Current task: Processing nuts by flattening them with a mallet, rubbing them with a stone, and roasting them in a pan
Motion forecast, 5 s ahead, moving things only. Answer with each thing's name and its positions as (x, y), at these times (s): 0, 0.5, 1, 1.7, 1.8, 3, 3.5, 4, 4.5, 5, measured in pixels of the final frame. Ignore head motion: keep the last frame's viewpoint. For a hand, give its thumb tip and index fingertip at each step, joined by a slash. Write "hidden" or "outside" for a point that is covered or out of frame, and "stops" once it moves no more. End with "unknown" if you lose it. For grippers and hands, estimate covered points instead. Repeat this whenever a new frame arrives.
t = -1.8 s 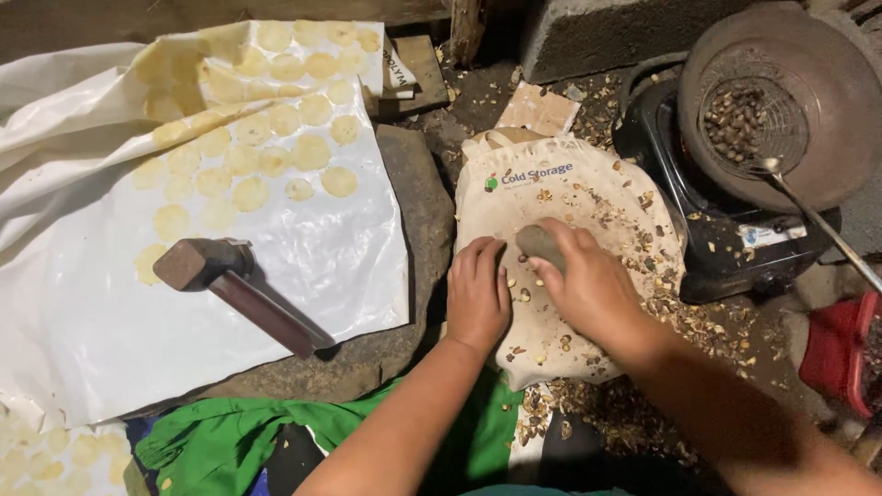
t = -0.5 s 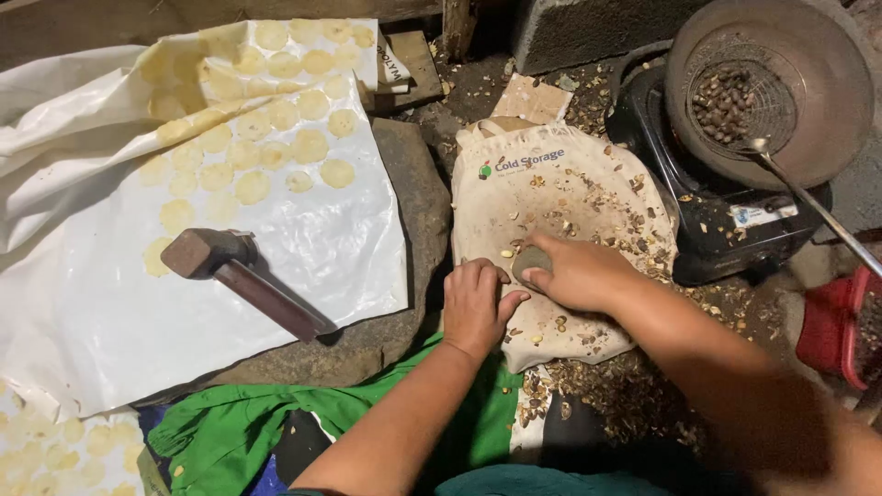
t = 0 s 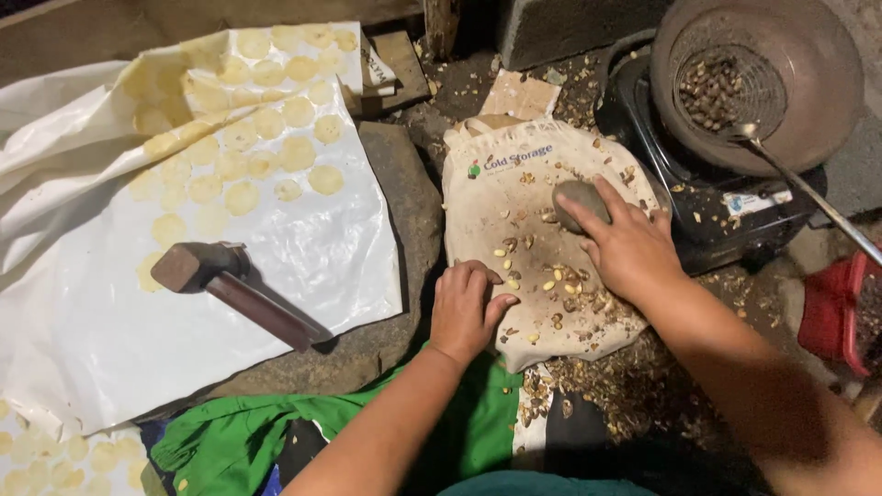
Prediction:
handful of pale shelled kernels: (531, 271) (531, 271) (531, 271) (531, 271) (531, 271) (491, 261) (475, 280) (490, 290) hidden hidden
left hand: (518, 301)/(496, 285) (519, 289)/(513, 285) (542, 295)/(544, 279) (543, 346)/(545, 341) (541, 346)/(545, 341) (491, 262)/(490, 255) (466, 263)/(483, 259) (482, 261)/(498, 270) (502, 380)/(504, 364) (476, 365)/(478, 367)
right hand: (584, 245)/(566, 202) (549, 229)/(553, 230) (559, 292)/(552, 288) (570, 301)/(573, 295) (568, 295)/(574, 287) (526, 301)/(521, 290) (514, 272)/(515, 266) (527, 259)/(514, 282) (553, 353)/(553, 369) (584, 347)/(572, 363)

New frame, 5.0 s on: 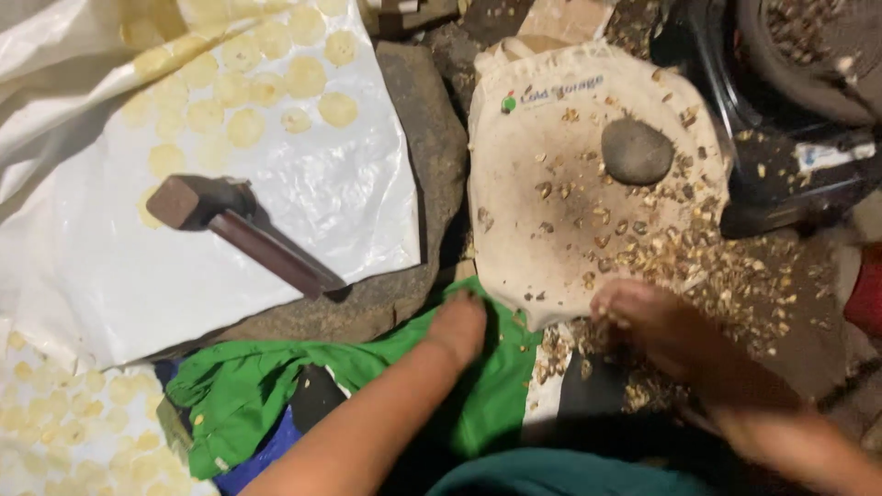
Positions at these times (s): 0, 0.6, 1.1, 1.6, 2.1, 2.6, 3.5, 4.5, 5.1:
brown mallet: (226, 220) (226, 220) (210, 199) (243, 120) (245, 131) (164, 74) (235, 126) (182, 139) (220, 183)
handful of pale shelled kernels: hidden (399, 226) hidden hidden hidden (226, 212) (192, 211) hidden hidden
left hand: (486, 316)/(488, 318) (398, 218)/(418, 222) (116, 231)/(151, 229) (271, 167)/(260, 165) (210, 194)/(203, 187) (265, 179)/(254, 173) (181, 222)/(177, 214) (195, 222)/(196, 214) (162, 254)/(154, 239)
right hand: (605, 303)/(590, 319) (538, 236)/(507, 221) (216, 243)/(254, 219) (228, 181)/(275, 177) (238, 161)/(289, 156) (168, 129)/(201, 157) (231, 170)/(279, 160) (181, 186)/(234, 188) (222, 222)/(265, 202)

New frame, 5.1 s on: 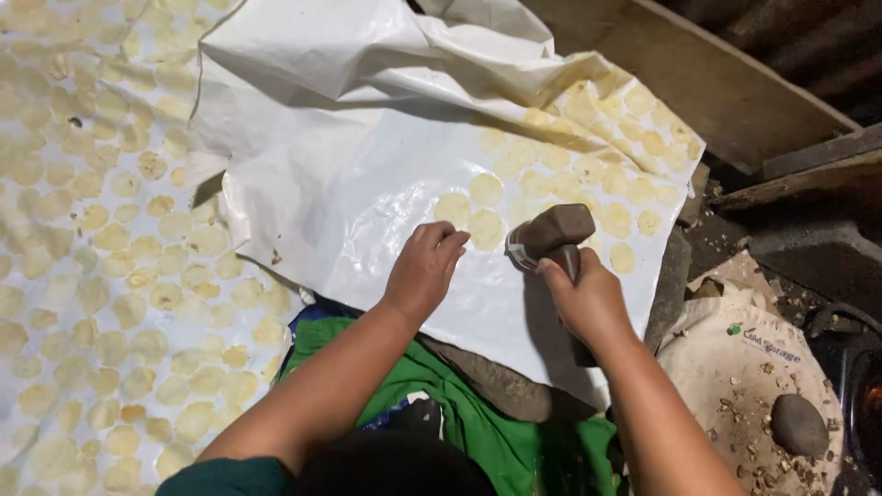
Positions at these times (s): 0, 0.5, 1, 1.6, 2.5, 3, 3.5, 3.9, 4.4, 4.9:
brown mallet: (554, 241) (546, 218) (705, 221) (588, 232) (498, 264) (519, 250) (478, 249) (496, 235) (546, 345) (545, 315)
creased white plastic sheet with flattened chips: (434, 179) (434, 179) (434, 179) (434, 179) (434, 179) (434, 179) (434, 179) (434, 179) (434, 179) (454, 155)
handful of pale shelled kernels: hidden (448, 243) (493, 259) (468, 256) hidden hidden hidden hidden hidden hidden
left hand: (463, 252)/(467, 237) (454, 248)/(453, 237) (490, 261)/(490, 253) (465, 264)/(477, 244) (423, 273)/(423, 252) (438, 255)/(444, 238) (387, 235)/(403, 207) (387, 235)/(405, 212) (420, 208)/(417, 187) (545, 226)/(554, 173)
right hand: (539, 270)/(567, 275) (534, 249)/(564, 255) (645, 264)/(675, 256) (562, 273)/(576, 287) (490, 297)/(522, 288) (506, 286)/(535, 292) (465, 281)/(497, 271) (481, 275)/(512, 268) (538, 380)/(563, 366) (553, 351)/(572, 333)

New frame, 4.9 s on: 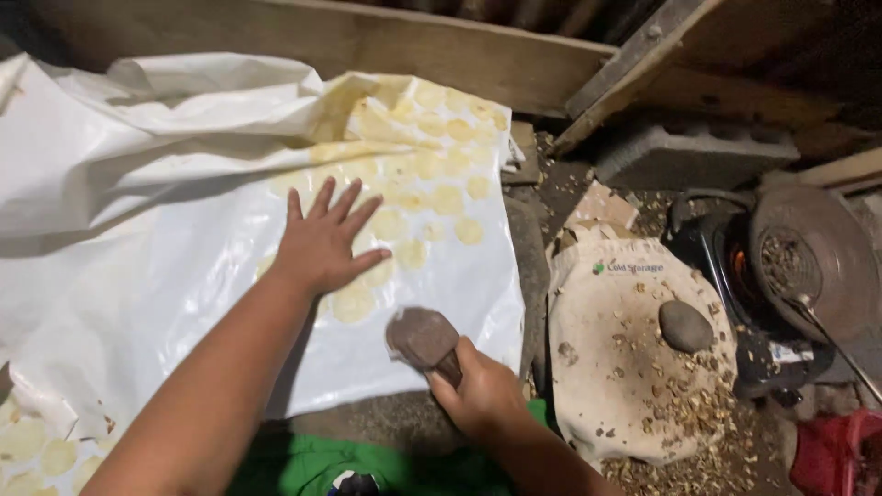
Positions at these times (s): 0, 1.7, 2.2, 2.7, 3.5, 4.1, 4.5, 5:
rounded grey stone: (685, 325) (685, 325) (685, 325) (685, 325) (670, 307) (671, 302) (668, 357) (645, 355)
brown mallet: (426, 342) (425, 311) stops
creased white plastic sheet with flattened chips: (255, 227) (388, 208) stops
handful of roasted nuts: hidden (768, 255) (768, 255) (782, 240) hidden hidden (665, 341) (653, 339)
right hand: (438, 381)/(453, 351) (785, 245)/(794, 259) (800, 265)/(809, 276) (757, 231)/(792, 242) (696, 292)/(684, 279) (674, 329)/(682, 294) (676, 368)/(687, 338) (661, 366)/(672, 336)

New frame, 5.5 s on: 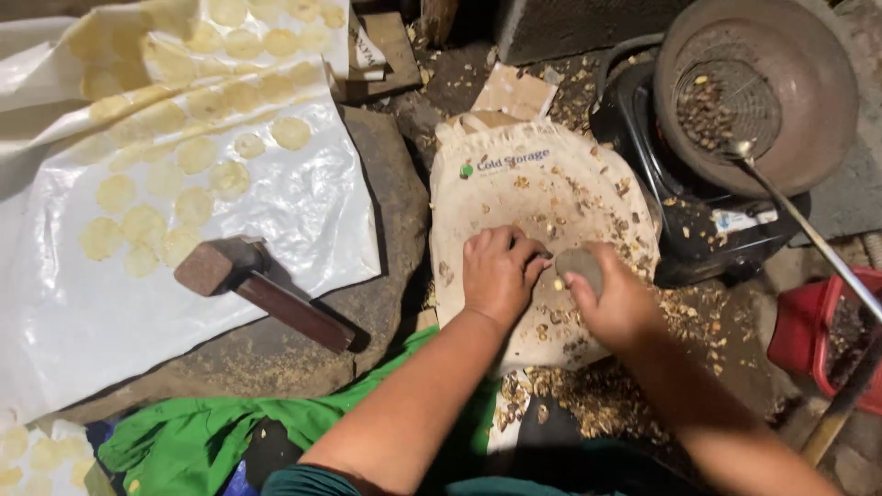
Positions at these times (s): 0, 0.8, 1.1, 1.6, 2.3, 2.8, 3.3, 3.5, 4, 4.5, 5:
rounded grey stone: (579, 270) (554, 266) (530, 238) (544, 251) (529, 244) (521, 229) (527, 232) (529, 242) (519, 219) (514, 214) (506, 217)
handful of roasted nuts: (550, 269) (526, 265) (504, 255) (519, 260) (503, 246) (514, 261) stops
left hand: (543, 261)/(537, 249) (528, 255)/(519, 245) (500, 257)/(499, 239) (513, 247)/(508, 238) (500, 246)/(494, 239) (485, 246)/(491, 231) (488, 240)/(488, 231) (501, 237)/(495, 228) (476, 243)/(481, 233) (489, 237)/(478, 222) (495, 261)/(467, 216)
right hand: (569, 276)/(584, 249) (552, 272)/(561, 242) (530, 250)/(537, 211) (539, 266)/(546, 233) (528, 260)/(528, 225) (514, 246)/(523, 201) (526, 253)/(533, 222) (530, 253)/(530, 219) (520, 230)/(525, 199) (519, 234)/(520, 195) (506, 229)/(509, 197)

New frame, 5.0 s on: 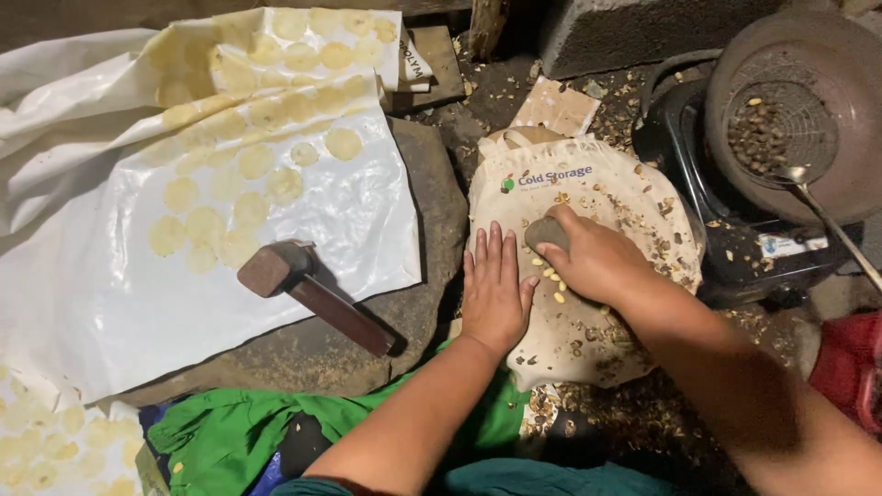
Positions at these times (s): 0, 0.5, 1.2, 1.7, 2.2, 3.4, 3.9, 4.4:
rounded grey stone: (547, 236) (607, 222) (615, 233) (615, 233) (615, 233) (605, 263) (585, 240) (585, 240)
brown mallet: (299, 284) (299, 284) (299, 284) (299, 284) (299, 284) (299, 284) (297, 262) (457, 84)
handful of roasted nuts: (553, 278) (553, 278) (560, 276) (560, 278) (588, 282) (294, 177) (194, 226) (363, 170)
left hand: (535, 278)/(510, 233) (540, 289)/(526, 251) (542, 273)/(551, 260) (517, 246)/(531, 252) (543, 281)/(548, 271) (303, 150)/(342, 136) (206, 215)/(226, 202) (381, 176)/(382, 173)
right hand: (549, 248)/(552, 217) (607, 261)/(594, 217) (566, 309)/(565, 295) (566, 291)/(572, 280) (565, 288)/(570, 278) (657, 297)/(592, 257) (299, 299)/(324, 282) (414, 129)/(410, 173)

